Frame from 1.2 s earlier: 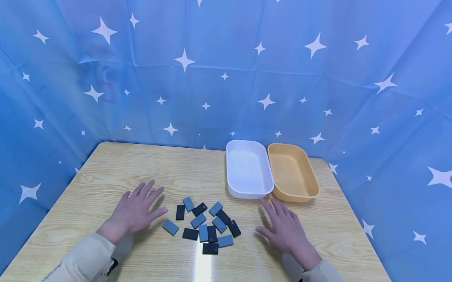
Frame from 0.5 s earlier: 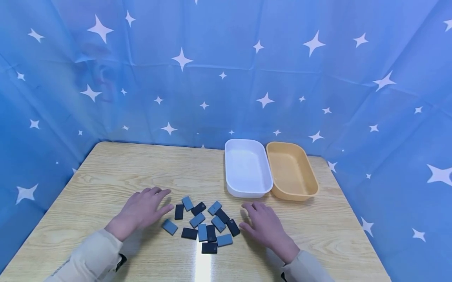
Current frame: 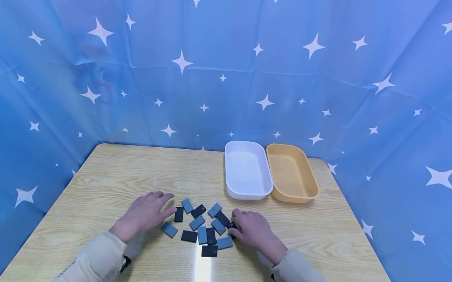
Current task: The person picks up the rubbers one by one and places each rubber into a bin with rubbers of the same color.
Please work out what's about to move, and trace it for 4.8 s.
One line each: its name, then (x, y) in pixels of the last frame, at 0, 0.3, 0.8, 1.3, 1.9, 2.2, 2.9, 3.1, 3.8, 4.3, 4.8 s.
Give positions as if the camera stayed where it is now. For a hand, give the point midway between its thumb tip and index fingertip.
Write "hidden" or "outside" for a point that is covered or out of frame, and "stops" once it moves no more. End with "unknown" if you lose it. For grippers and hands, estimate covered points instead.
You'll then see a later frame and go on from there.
black rectangular rubber: (232, 227) (233, 228) (233, 227) (234, 227) (239, 220) (244, 215) (263, 196) (270, 188) (283, 178) (279, 181) (277, 181)
left hand: (179, 202) (181, 203) (181, 203) (181, 204) (179, 202) (180, 200) (179, 200) (177, 202) (174, 204) (172, 205) (171, 205)
right hand: (237, 224) (236, 228) (236, 228) (236, 228) (242, 222) (247, 216) (267, 196) (275, 189) (289, 179) (284, 182) (282, 182)

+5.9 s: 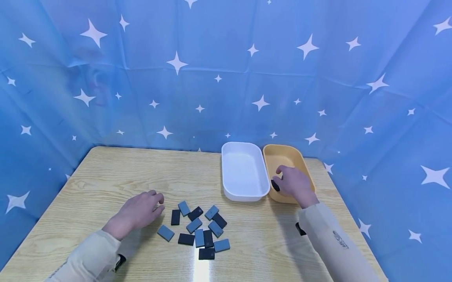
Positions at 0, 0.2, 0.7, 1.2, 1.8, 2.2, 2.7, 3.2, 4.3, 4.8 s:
left hand: (168, 206) (169, 207) (174, 207) (185, 205) (190, 206) (189, 208) (188, 211) (191, 212) (193, 211) (195, 205)
right hand: (281, 176) (278, 178) (261, 195) (250, 210) (249, 216) (249, 217) (248, 218) (248, 219) stops

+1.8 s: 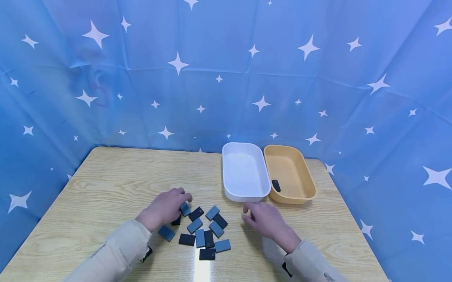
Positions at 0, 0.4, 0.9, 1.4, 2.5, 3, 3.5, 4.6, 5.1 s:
blue-grey rectangular rubber: (185, 209) (186, 210) (186, 210) (187, 211) (189, 209) (190, 206) (195, 201) (214, 191) (225, 181)
left hand: (190, 206) (190, 208) (189, 211) (191, 212) (194, 211) (196, 205) (198, 204) (218, 194) (230, 184)

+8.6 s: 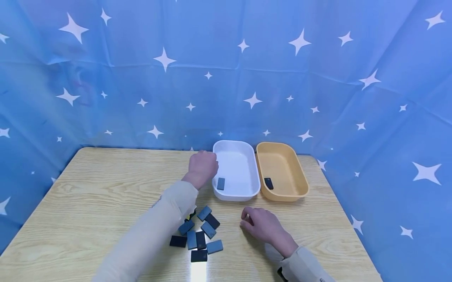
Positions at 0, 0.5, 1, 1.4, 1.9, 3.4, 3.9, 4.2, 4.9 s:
left hand: (219, 165) (198, 176) (185, 190) (178, 196) (175, 200) (172, 202) stops
right hand: (247, 223) (245, 223) (242, 222) (241, 222) (237, 222) (216, 221) stops

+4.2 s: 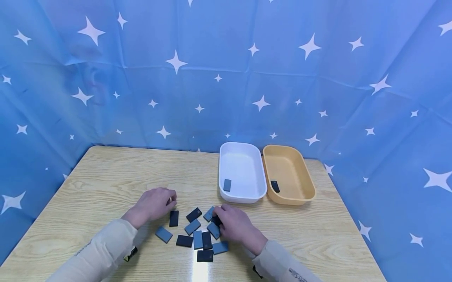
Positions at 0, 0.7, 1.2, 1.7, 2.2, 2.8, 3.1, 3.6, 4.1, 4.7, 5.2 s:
black rectangular rubber: (217, 221) (216, 221) (217, 221) (220, 220) (224, 219) (233, 216) (236, 216) (244, 214) (253, 209) (265, 197) (276, 188)
right hand: (223, 220) (223, 221) (222, 220) (225, 220) (230, 220) (237, 218) (241, 218) (248, 215) (256, 210) (270, 197) (281, 189)

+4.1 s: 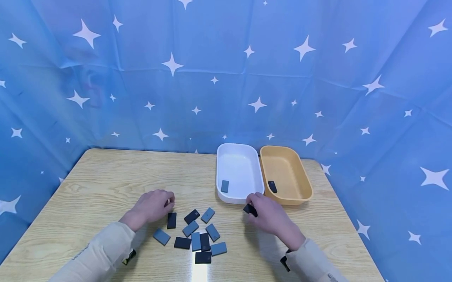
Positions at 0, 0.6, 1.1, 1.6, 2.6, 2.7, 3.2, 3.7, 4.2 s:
black rectangular rubber: (250, 210) (262, 198) (273, 188) (282, 181) (282, 184) (281, 184) (281, 185) stops
right hand: (254, 211) (267, 198) (278, 189) (289, 181) (288, 187) (288, 188) (287, 189) (290, 182) (286, 186)

